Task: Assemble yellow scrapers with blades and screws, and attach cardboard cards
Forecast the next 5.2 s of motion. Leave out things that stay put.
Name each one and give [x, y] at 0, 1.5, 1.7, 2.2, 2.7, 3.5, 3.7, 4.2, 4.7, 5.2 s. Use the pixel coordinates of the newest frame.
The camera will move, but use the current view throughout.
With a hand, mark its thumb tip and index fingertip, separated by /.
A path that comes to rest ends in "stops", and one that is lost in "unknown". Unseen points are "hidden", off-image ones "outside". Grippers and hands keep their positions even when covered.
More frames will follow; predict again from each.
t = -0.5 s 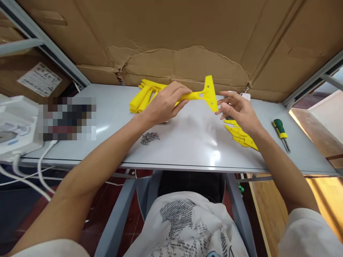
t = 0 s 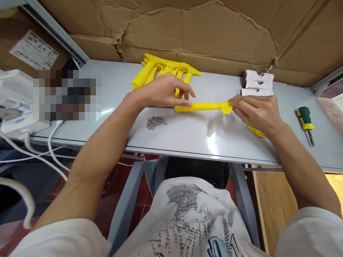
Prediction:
metal scraper blade: hidden [165, 101] [178, 76] [220, 98] [217, 95] [219, 94] [228, 93] [213, 103] [236, 106] [228, 100]
left hand: [193, 105]/[192, 100] [177, 101]/[172, 99] [184, 71]/[175, 69] [218, 101]/[211, 96] [208, 100]/[207, 94] [215, 99]/[210, 100] [224, 100]/[215, 101] [218, 100]/[207, 104] [207, 116]/[203, 112] [207, 106]/[204, 102]
right hand: [233, 107]/[232, 109] [237, 108]/[230, 111] [231, 103]/[226, 104] [233, 93]/[234, 92] [230, 98]/[228, 90] [228, 98]/[228, 99] [229, 96]/[234, 96] [219, 113]/[220, 111] [230, 103]/[235, 110] [225, 101]/[228, 102]

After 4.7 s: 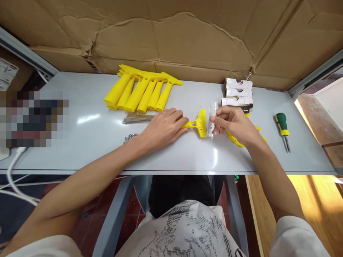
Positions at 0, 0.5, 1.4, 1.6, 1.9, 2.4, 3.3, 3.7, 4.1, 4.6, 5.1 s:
yellow scraper handle: [186, 124] [184, 118] [178, 118] [180, 122] [182, 122] [178, 124] [178, 124] [177, 124] [177, 124] [177, 124] [178, 118]
metal scraper blade: [212, 120] [205, 114] [200, 115] [201, 121] [205, 123] [203, 123] [203, 119] [205, 119] [209, 121] [206, 117] [208, 109]
left hand: [188, 128]/[184, 123] [185, 120]/[182, 116] [184, 121]/[180, 117] [186, 125]/[182, 121] [186, 126]/[188, 121] [188, 129]/[195, 120] [185, 124]/[187, 118] [185, 124]/[188, 119] [186, 125]/[189, 120] [186, 124]/[193, 112] [192, 120]/[201, 106]
right hand: [206, 118]/[214, 122] [201, 116]/[207, 114] [196, 114]/[207, 111] [198, 119]/[205, 119] [201, 121]/[203, 123] [228, 115]/[226, 117] [205, 137]/[196, 102] [203, 136]/[198, 100] [206, 132]/[196, 104] [200, 123]/[207, 86] [199, 115]/[203, 99]

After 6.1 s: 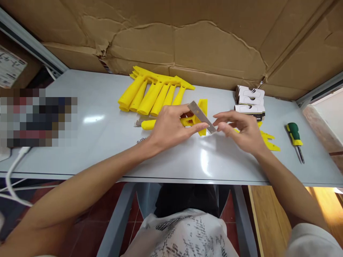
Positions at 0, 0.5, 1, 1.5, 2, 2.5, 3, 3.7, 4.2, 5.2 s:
yellow scraper handle: [180, 123] [184, 126] [183, 127] [180, 124] [175, 121] [175, 126] [176, 128] [180, 130] stops
metal scraper blade: [203, 117] [204, 120] [208, 116] [204, 113] [202, 111] [203, 120] [206, 123] [210, 122] [211, 121] [214, 123]
yellow blade cover plate: hidden hidden hidden hidden [244, 125] [235, 118] [219, 130] [212, 131] stops
left hand: [212, 123]/[199, 121] [215, 125]/[200, 125] [213, 122]/[201, 126] [211, 117]/[196, 124] [210, 115]/[198, 106] [204, 122]/[196, 123] [205, 127]/[206, 116] [203, 130]/[209, 115] [203, 133]/[211, 116] [206, 134]/[212, 122]
right hand: [219, 123]/[216, 119] [208, 132]/[210, 134] [210, 130]/[207, 129] [222, 124]/[218, 124] [240, 126]/[237, 125] [232, 118]/[226, 109] [217, 136]/[223, 118] [212, 134]/[212, 132] [212, 133]/[210, 129] [210, 134]/[214, 129]

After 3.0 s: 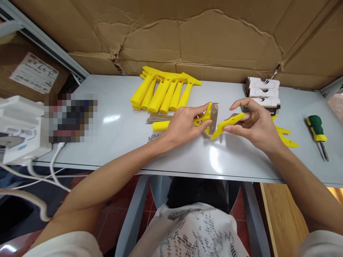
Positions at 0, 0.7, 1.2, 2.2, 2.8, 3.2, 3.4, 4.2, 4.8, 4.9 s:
yellow scraper handle: [184, 124] [188, 126] [188, 127] [190, 127] [192, 128] [193, 126] [191, 122] [163, 79] [163, 93] [161, 98]
metal scraper blade: [213, 119] [217, 116] [218, 115] [222, 118] [224, 122] [224, 117] [221, 111] [183, 50] [197, 77] [204, 90]
yellow blade cover plate: [227, 125] [220, 126] [219, 126] [218, 125] [218, 123] [217, 119] [215, 113] [176, 55] [190, 79] [197, 91]
left hand: [213, 122]/[213, 111] [210, 125]/[216, 110] [210, 129]/[219, 111] [213, 129]/[220, 117] [216, 128]/[217, 128] [227, 130]/[223, 121] [225, 125]/[220, 117] [182, 64]/[189, 58] [187, 89]/[189, 85] [191, 97]/[197, 93]
right hand: [224, 131]/[231, 112] [219, 129]/[219, 127] [219, 127]/[218, 124] [217, 129]/[222, 124] [217, 127]/[228, 116] [221, 122]/[221, 118] [220, 124]/[220, 121] [183, 153]/[178, 145] [165, 142]/[162, 142] [169, 146]/[174, 149]

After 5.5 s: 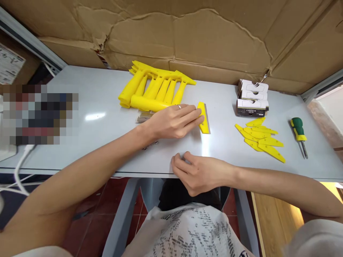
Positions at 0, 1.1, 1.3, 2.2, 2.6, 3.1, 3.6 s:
yellow scraper handle: [166, 109] [165, 113] [167, 113] [172, 117] [179, 113] [190, 126] [188, 131]
metal scraper blade: [207, 119] [212, 124] [213, 126] [215, 132] [209, 102] [222, 116] [216, 120]
yellow blade cover plate: [203, 119] [206, 124] [207, 126] [209, 131] [202, 104] [216, 116] [211, 121]
left hand: [193, 119]/[202, 123] [197, 130]/[201, 132] [201, 132]/[201, 132] [194, 131]/[208, 140] [200, 112]/[202, 115] [214, 124]/[216, 126] [209, 128]/[210, 131]
right hand: [180, 178]/[183, 169] [213, 126]/[211, 127] [212, 128]/[212, 130] [212, 135]/[217, 139] [227, 106]/[219, 115] [220, 119]/[219, 120] [216, 123]/[216, 127]

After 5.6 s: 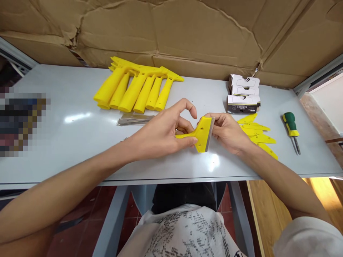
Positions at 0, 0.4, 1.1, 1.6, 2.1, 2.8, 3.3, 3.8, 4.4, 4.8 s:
yellow scraper handle: [178, 137] [175, 132] [123, 100] [127, 105] [137, 114] [170, 158] [170, 159] [171, 157] [177, 141] [167, 132]
metal scraper blade: [210, 134] [205, 126] [148, 50] [153, 61] [167, 78] [206, 130] [207, 132] [208, 132] [215, 124] [210, 123]
yellow blade cover plate: [203, 134] [199, 127] [142, 56] [148, 67] [160, 82] [200, 133] [201, 135] [201, 134] [205, 129] [201, 124]
left hand: [200, 144]/[194, 121] [198, 136]/[193, 117] [159, 72]/[141, 59] [160, 79]/[146, 67] [174, 95]/[158, 83] [208, 144]/[193, 129] [208, 146]/[195, 132] [210, 143]/[194, 132] [211, 138]/[198, 135] [200, 129]/[198, 129]
right hand: [197, 128]/[201, 130] [204, 120]/[203, 125] [154, 149]/[153, 149] [142, 138]/[141, 142] [167, 140]/[165, 144] [201, 126]/[194, 128] [199, 129]/[195, 128] [197, 131]/[199, 125] [200, 135]/[203, 122] [240, 113]/[233, 97]

